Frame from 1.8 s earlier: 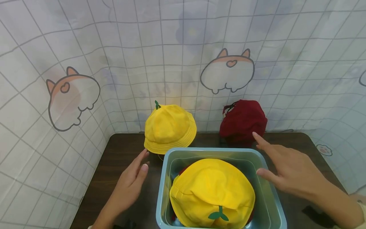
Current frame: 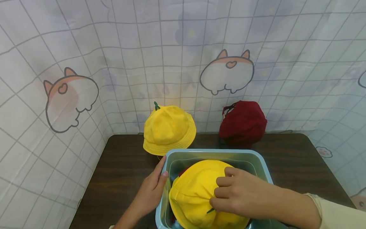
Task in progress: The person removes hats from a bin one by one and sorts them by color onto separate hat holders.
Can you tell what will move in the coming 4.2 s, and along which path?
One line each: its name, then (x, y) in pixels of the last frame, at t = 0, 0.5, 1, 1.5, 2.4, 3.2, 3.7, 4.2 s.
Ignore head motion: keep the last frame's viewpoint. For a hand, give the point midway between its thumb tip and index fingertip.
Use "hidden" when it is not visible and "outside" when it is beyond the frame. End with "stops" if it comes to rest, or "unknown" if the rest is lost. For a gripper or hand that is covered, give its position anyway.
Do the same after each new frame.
yellow bucket hat with green sprout: (205, 194) (208, 195) (212, 193) (214, 191) (209, 172) (201, 144) (191, 125) (177, 112)
right hand: (213, 202) (217, 193) (218, 188) (217, 178) (211, 152) (201, 119) (189, 97) (173, 83)

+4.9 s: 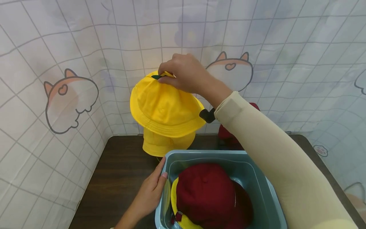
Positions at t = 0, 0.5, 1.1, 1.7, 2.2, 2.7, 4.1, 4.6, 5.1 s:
yellow bucket hat with green sprout: (168, 106) (169, 110) (168, 114) (167, 118) (165, 123) (166, 125) (166, 128) stops
left hand: (167, 161) (167, 161) (167, 162) (166, 162) (167, 162) (167, 162) (167, 162) (149, 145) (135, 128)
right hand: (161, 81) (163, 85) (162, 90) (161, 95) (160, 100) (160, 103) (162, 105) (179, 97) (192, 106)

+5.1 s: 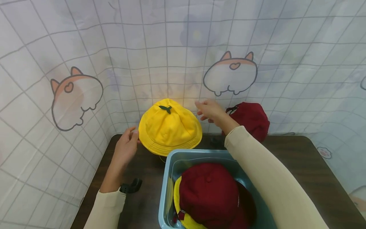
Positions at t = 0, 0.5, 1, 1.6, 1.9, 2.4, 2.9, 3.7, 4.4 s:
left hand: (139, 127) (139, 126) (142, 129) (143, 132) (144, 134) (147, 136) (145, 136) (149, 120) (149, 124)
right hand: (196, 106) (197, 116) (199, 127) (199, 128) (200, 129) (199, 130) (200, 130) (197, 143) (196, 141)

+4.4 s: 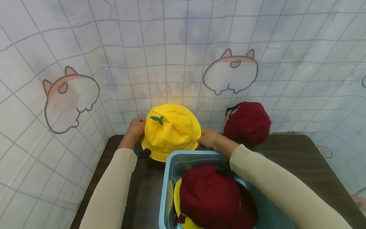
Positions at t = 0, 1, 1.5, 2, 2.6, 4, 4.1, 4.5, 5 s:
left hand: (147, 124) (147, 121) (138, 115) (153, 136) (168, 158) (170, 165) stops
right hand: (196, 141) (199, 142) (202, 127) (206, 137) (204, 166) (206, 183) (206, 183) (208, 179) (211, 177)

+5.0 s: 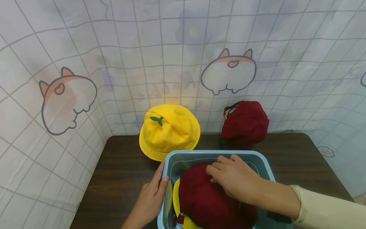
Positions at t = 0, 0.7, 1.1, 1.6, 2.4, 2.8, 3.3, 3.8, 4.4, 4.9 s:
maroon baseball cap: (212, 197) (213, 196) (214, 192) (217, 182) (238, 147) (252, 127) (263, 104) (256, 100) (251, 111) (251, 117)
right hand: (209, 177) (213, 171) (217, 165) (226, 152) (253, 119) (271, 96) (284, 74) (268, 72) (254, 87) (257, 93)

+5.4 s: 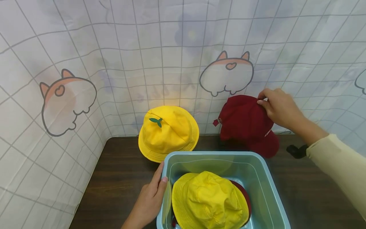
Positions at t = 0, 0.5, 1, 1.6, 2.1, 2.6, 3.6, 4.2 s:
left hand: (166, 166) (166, 166) (166, 166) (167, 162) (191, 130) (207, 111) (217, 120) (219, 124)
right hand: (255, 102) (252, 106) (250, 110) (263, 101) (292, 105) (284, 128) (260, 151) (259, 151)

